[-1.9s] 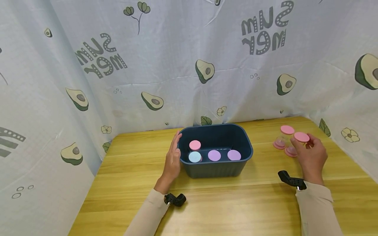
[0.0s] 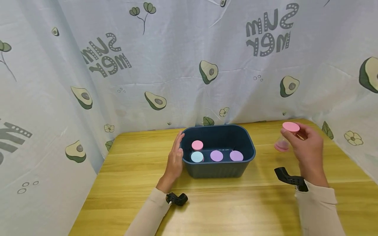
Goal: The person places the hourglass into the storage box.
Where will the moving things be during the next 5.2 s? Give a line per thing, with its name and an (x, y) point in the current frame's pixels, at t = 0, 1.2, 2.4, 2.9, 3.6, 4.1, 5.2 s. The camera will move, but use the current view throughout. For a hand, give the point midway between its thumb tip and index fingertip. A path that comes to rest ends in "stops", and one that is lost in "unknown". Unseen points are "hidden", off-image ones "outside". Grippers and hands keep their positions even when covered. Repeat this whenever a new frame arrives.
pink hourglass: (286, 135) (254, 121) (226, 130) (219, 136) (216, 139) (215, 142) (216, 145)
right hand: (296, 128) (262, 112) (232, 122) (225, 129) (221, 134) (220, 138) (222, 143)

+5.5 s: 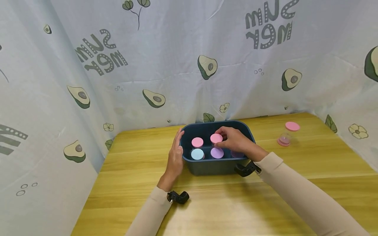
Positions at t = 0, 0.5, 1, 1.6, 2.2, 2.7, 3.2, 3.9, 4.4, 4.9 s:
right hand: (222, 141) (224, 140) (223, 142) (222, 142) (222, 141) (223, 138) (226, 129) (253, 119) (273, 120) (285, 116)

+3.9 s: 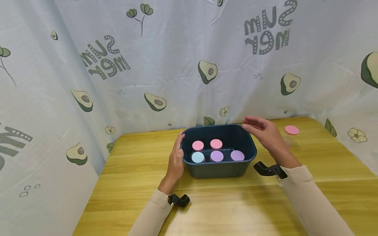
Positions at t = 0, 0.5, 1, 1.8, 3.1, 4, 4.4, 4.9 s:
right hand: (253, 122) (272, 123) (284, 119) (301, 118) (302, 127) (297, 131) stops

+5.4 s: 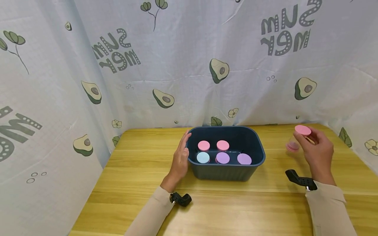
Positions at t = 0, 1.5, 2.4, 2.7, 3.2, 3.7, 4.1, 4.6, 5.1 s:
pink hourglass: (298, 138) (287, 132) (280, 129) (277, 127) (268, 129) (256, 130) (253, 132) (252, 134) (249, 136)
right hand: (311, 131) (300, 125) (294, 121) (291, 119) (281, 121) (268, 121) (264, 123) (262, 125) (258, 127)

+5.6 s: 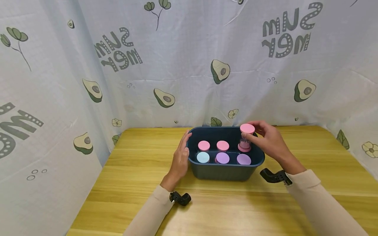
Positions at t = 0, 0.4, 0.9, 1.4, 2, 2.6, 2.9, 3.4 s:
pink hourglass: (246, 138) (242, 140) (240, 144) (239, 147) (239, 149) stops
right hand: (254, 130) (249, 134) (247, 140) (247, 142) (247, 146) stops

